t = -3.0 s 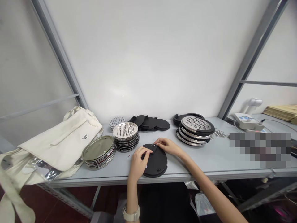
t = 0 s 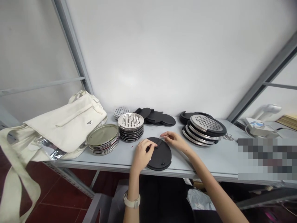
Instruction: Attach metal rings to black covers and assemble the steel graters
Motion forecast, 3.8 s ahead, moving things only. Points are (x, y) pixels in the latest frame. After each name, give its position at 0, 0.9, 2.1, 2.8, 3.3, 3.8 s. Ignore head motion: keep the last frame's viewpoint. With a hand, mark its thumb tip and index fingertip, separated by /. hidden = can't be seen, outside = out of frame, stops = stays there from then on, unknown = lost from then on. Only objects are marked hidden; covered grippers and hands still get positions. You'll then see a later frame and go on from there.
left hand: (153, 144)/(158, 147) (154, 144)/(158, 146) (154, 144)/(159, 146) (155, 147)/(157, 147) (156, 146)/(158, 147) (160, 146)/(163, 147)

